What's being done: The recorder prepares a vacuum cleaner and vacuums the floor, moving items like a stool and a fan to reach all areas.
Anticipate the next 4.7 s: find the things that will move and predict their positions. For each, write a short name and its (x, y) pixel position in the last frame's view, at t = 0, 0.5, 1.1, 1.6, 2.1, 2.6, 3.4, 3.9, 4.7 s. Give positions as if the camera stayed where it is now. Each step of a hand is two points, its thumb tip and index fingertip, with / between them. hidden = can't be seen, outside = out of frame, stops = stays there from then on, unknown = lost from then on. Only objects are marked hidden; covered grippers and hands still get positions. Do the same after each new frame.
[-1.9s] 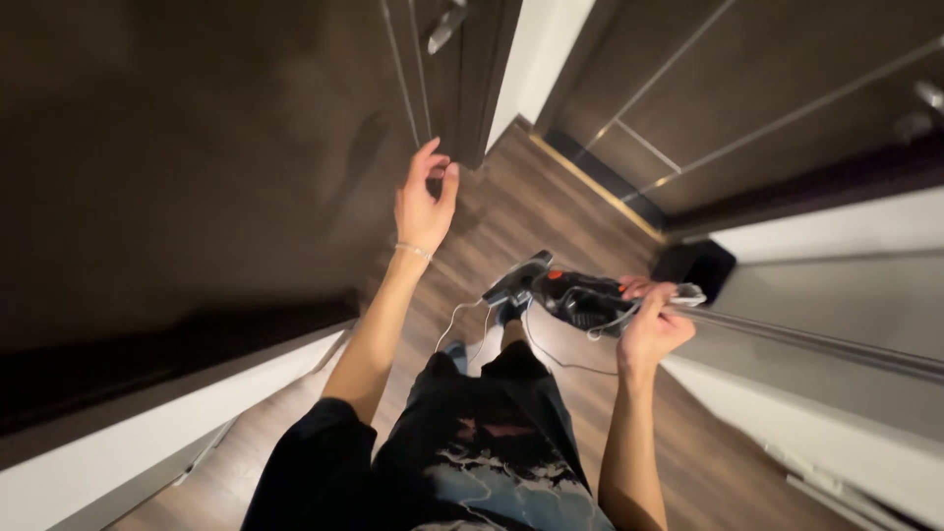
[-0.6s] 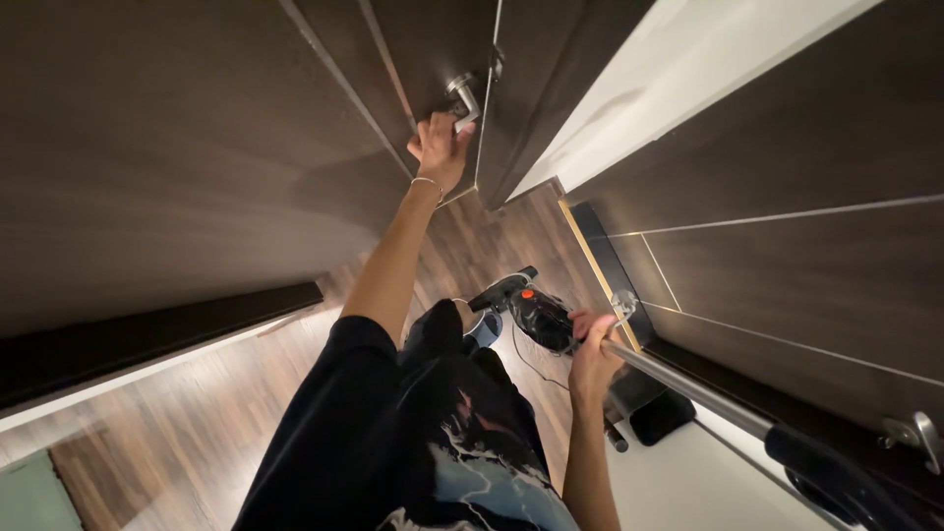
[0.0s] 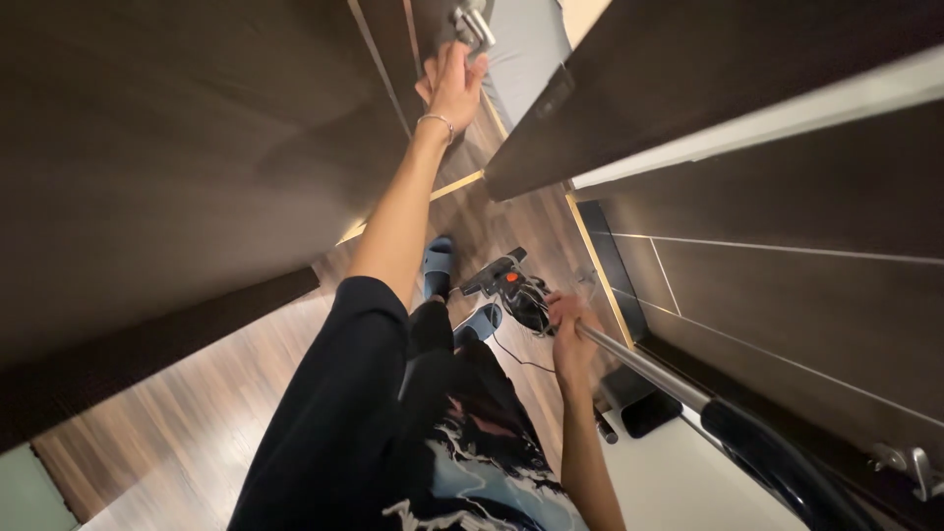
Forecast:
dark brown door: (243, 155) (85, 63) outside outside outside outside outside outside (259, 223)
black stick vacuum cleaner: (525, 301) (412, 205) (356, 179) (403, 194) (378, 143) outside outside outside outside
gray power plug with cord: (584, 280) (456, 161) (383, 101) (400, 101) (370, 34) outside outside outside outside
left hand: (487, 62)/(474, 52) outside (29, 80)/outside outside outside outside outside outside outside
right hand: (573, 300)/(556, 318) (456, 191)/(449, 229) (385, 129)/(389, 174) (402, 123)/(414, 173) (369, 51)/(378, 107) outside outside outside outside

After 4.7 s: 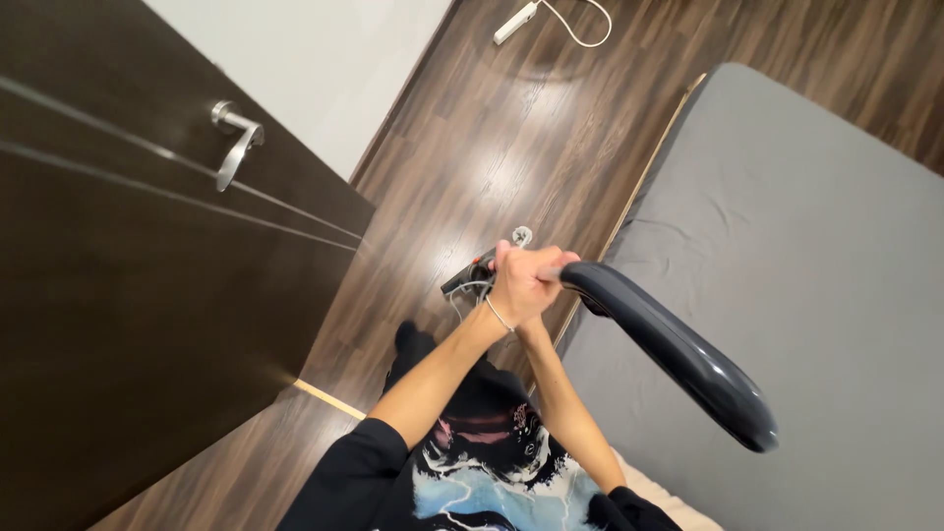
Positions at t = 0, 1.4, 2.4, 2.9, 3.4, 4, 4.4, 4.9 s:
black stick vacuum cleaner: (490, 276) outside outside (525, 32) (520, 44) (516, 52) (518, 51) (514, 60)
gray power plug with cord: (521, 236) outside outside outside outside (510, 2) stops
left hand: (566, 261)/(558, 269) outside outside outside outside outside stops
right hand: (501, 260)/(497, 258) outside outside outside outside (511, 5)/outside stops

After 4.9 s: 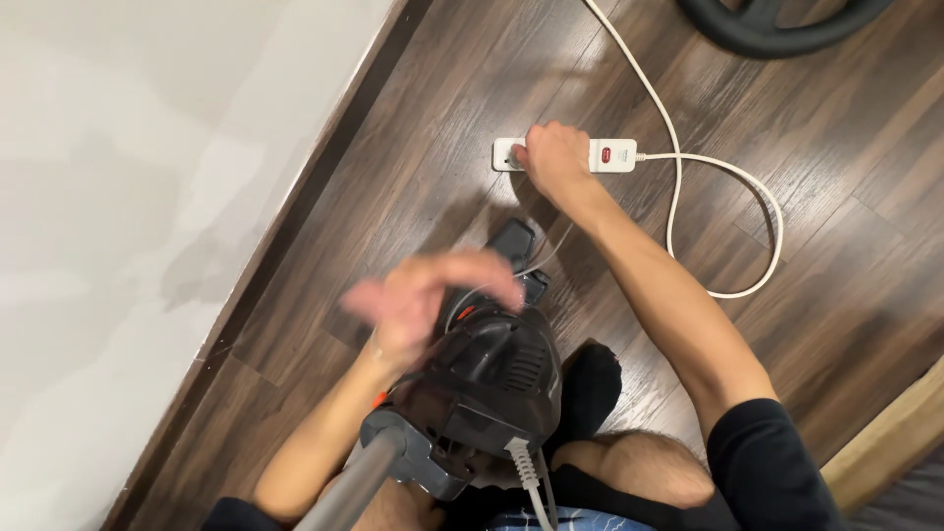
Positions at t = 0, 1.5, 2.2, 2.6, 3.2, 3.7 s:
left hand: (408, 288)/(494, 287) (507, 163)/(509, 145) (503, 169)/(503, 152) (507, 159)/(510, 139) (513, 167)/(524, 140) (509, 152)/(516, 136)
right hand: (513, 148)/(538, 152) (510, 157)/(521, 146) (510, 163)/(515, 155) (514, 156)/(519, 151) (525, 162)/(527, 147) (530, 149)/(524, 142)

